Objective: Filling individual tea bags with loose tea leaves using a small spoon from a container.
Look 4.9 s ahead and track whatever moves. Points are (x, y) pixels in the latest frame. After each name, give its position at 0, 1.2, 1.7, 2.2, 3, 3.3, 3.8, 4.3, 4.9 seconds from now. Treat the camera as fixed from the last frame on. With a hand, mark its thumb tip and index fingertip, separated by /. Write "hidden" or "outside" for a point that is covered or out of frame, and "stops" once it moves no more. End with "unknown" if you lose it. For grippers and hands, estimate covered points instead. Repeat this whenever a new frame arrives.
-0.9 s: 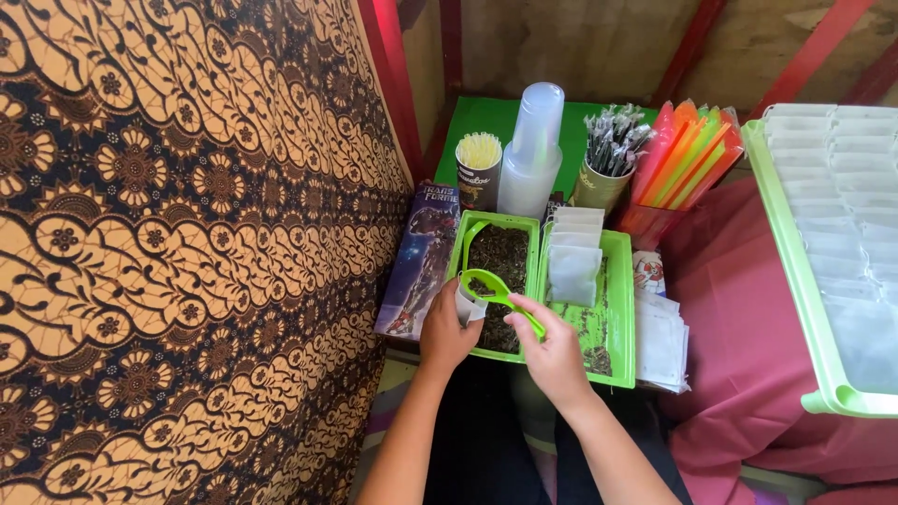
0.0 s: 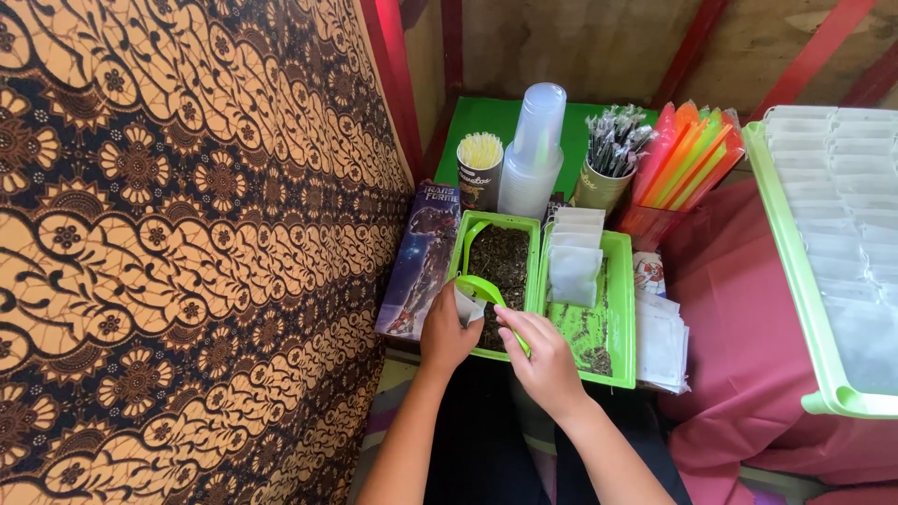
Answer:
small green plastic spoon: (497, 300) (518, 308) (526, 305) (523, 292) (513, 295) (527, 312) (525, 308) stops
white tea bag: (469, 309) (471, 301) (474, 300) (472, 301) (472, 302) (470, 299) (507, 302) (585, 309) (591, 307)
left hand: (476, 315)/(456, 279) (480, 315)/(457, 281) (480, 317)/(459, 283) (478, 318)/(458, 282) (478, 317)/(455, 280) (478, 313)/(454, 279) (517, 318)/(498, 273) (575, 338)/(575, 318) (591, 331)/(577, 301)
right hand: (501, 330)/(493, 311) (524, 322)/(520, 307) (538, 309)/(528, 303) (548, 303)/(534, 288) (525, 326)/(512, 305) (534, 323)/(531, 310) (529, 342)/(533, 318) (601, 314)/(598, 313) (587, 337)/(592, 308)

